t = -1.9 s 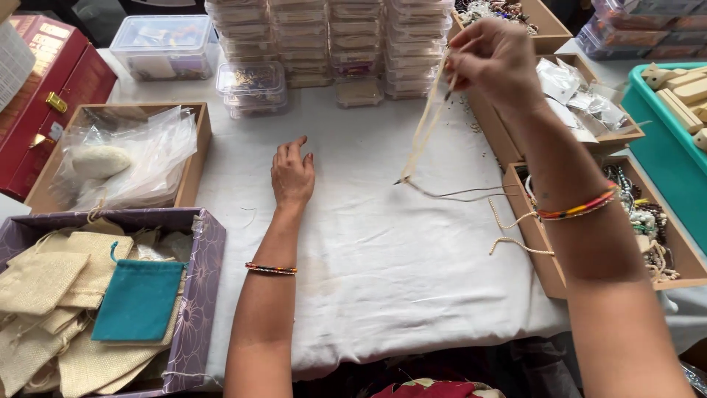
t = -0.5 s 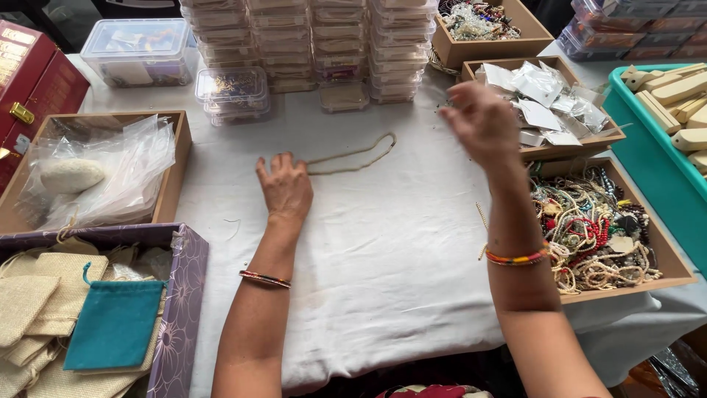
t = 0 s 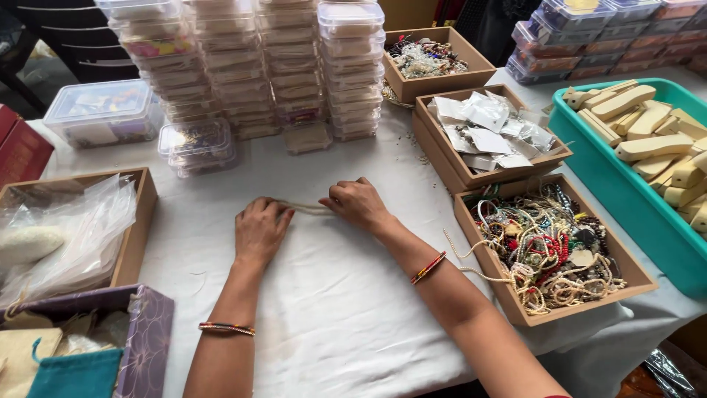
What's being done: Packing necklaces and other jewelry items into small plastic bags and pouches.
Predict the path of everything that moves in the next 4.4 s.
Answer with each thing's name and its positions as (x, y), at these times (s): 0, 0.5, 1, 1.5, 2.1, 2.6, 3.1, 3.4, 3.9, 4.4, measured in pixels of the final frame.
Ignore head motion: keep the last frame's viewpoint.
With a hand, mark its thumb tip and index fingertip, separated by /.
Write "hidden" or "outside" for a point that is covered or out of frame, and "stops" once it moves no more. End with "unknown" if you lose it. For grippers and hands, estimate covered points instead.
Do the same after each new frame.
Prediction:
cream bead necklace: (307, 208) (302, 207) (315, 197) (316, 198) (313, 200) (323, 197) (323, 204) (315, 205) (333, 198) (322, 198)
left hand: (292, 213)/(282, 207) (272, 215)/(266, 205) (305, 218)/(299, 208) (276, 209)/(282, 210) (310, 222)/(295, 194) (316, 228)/(299, 192) (303, 216)/(292, 214) (299, 212)/(294, 192) (329, 230)/(309, 196) (313, 214)/(293, 193)
right hand: (322, 205)/(335, 201) (334, 202)/(344, 198) (332, 193)/(332, 170) (339, 187)/(362, 167) (323, 204)/(329, 176) (351, 180)/(350, 149) (342, 189)/(353, 166) (329, 201)/(330, 173) (353, 185)/(365, 162) (331, 206)/(331, 176)

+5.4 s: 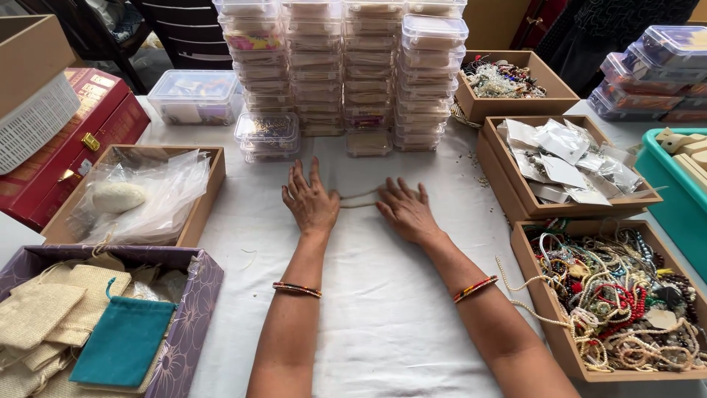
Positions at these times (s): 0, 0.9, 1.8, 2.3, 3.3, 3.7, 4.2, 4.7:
cream bead necklace: (359, 199) (367, 200) (370, 202) (372, 200) (371, 201) (372, 199) (371, 199) (377, 198)
left hand: (330, 194)/(312, 159) (330, 198)/(310, 168) (338, 205)/(313, 169) (324, 200)/(319, 184) (359, 202)/(350, 183) (353, 200)/(346, 195) (359, 206)/(353, 199) (371, 186)/(373, 197)
right hand: (381, 202)/(383, 183) (405, 197)/(413, 198) (412, 195)/(406, 197) (417, 193)/(415, 195) (381, 208)/(393, 183) (394, 194)/(404, 172) (389, 206)/(385, 190) (382, 193)/(382, 189)

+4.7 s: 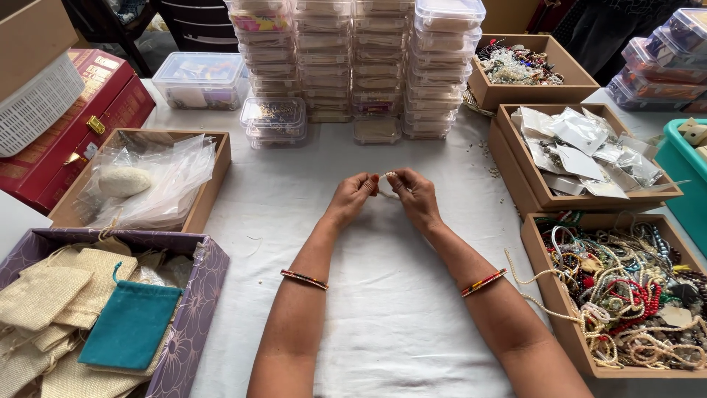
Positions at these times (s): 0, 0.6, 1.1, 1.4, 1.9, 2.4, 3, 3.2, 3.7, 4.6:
cream bead necklace: (382, 186) (389, 190) (382, 198) (371, 168) (381, 171) (384, 187) (379, 174) (372, 175) (381, 169) (392, 180)
left hand: (376, 174)/(377, 185) (381, 177)/(388, 188) (375, 179)/(383, 185) (368, 169)/(377, 163) (373, 180)/(384, 171) (389, 192)/(380, 185) (379, 181)/(381, 170) (369, 177)/(372, 173) (369, 167)/(375, 165) (385, 174)/(392, 184)
right hand: (387, 181)/(387, 177) (392, 178)/(394, 182) (383, 182)/(388, 184) (380, 189)/(382, 188) (392, 176)/(395, 177) (393, 179)/(397, 176) (380, 196)/(383, 187) (386, 189)/(391, 182) (423, 173)/(430, 161) (393, 174)/(393, 182)

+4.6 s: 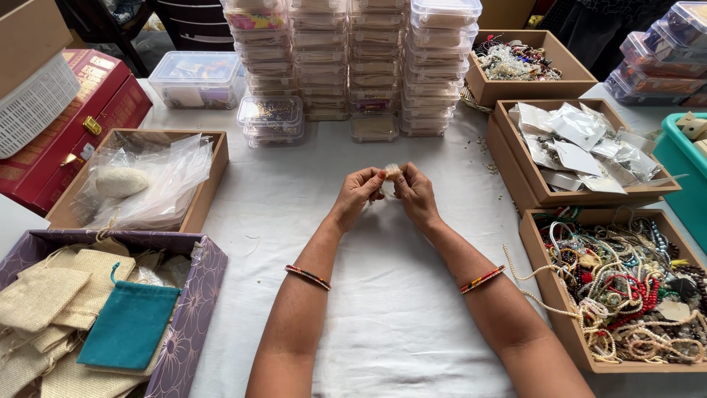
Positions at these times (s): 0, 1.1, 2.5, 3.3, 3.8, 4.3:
cream bead necklace: (390, 178) (374, 180) (385, 185) (371, 162) (383, 187) (375, 184)
left hand: (383, 172)/(390, 181) (363, 163)/(383, 176) (387, 184)/(390, 184) (376, 182)/(374, 154) (379, 186)/(382, 188) (390, 189)/(386, 187)
right hand: (391, 172)/(391, 179) (385, 178)/(389, 175) (393, 172)/(399, 170) (380, 193)/(379, 184) (386, 181)/(385, 175) (387, 181)/(382, 172)

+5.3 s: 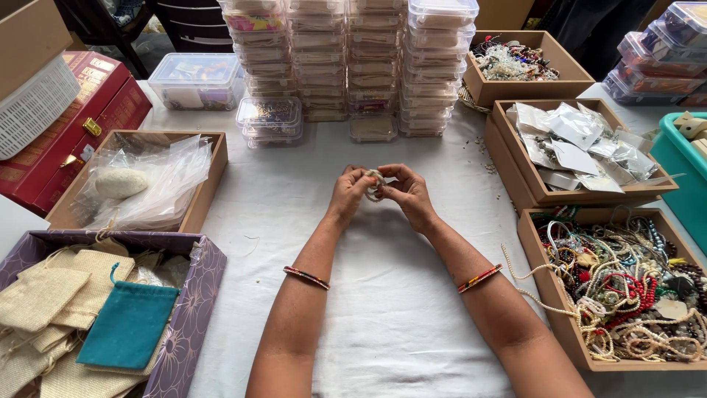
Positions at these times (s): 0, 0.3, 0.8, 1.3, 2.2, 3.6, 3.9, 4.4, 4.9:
cream bead necklace: (373, 185) (372, 174) (373, 180) (371, 179) (372, 186) (376, 200) stops
left hand: (372, 178)/(377, 182) (369, 165)/(378, 167) (379, 188)/(380, 184) (376, 186)/(377, 185) (374, 189)/(371, 185) (146, 174)/(145, 177) (137, 166)/(138, 164) (161, 160)/(157, 173) (128, 179)/(124, 171)
right hand: (380, 187)/(381, 175) (378, 190)/(383, 181) (383, 184)/(384, 176) (381, 186)/(379, 174) (380, 188)/(367, 167) (380, 193)/(367, 187) stops

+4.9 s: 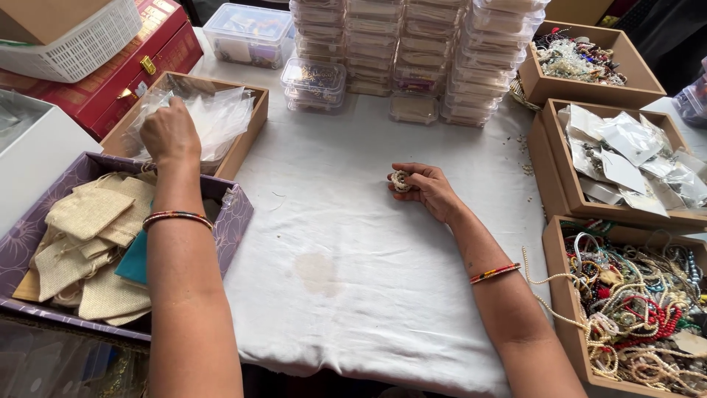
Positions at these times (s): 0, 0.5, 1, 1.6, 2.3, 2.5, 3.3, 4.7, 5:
small clear plastic bag: hidden hidden hidden hidden hidden (144, 111) (363, 141) (391, 157) (382, 158)
left hand: (173, 123)/(171, 114) (163, 135)/(166, 144) (184, 128)/(178, 134) (177, 127)/(172, 131) (180, 130)/(170, 131) (170, 133)/(155, 129) (363, 157)/(368, 144) (383, 162)/(378, 153) (374, 151)/(371, 152)
right hand: (404, 175)/(393, 167) (405, 176)/(393, 166) (406, 177)/(394, 166) (406, 178)/(394, 167) (406, 179)/(394, 167) (406, 180)/(394, 168) (407, 176)/(396, 163) (401, 180)/(387, 167) (395, 186)/(386, 173)

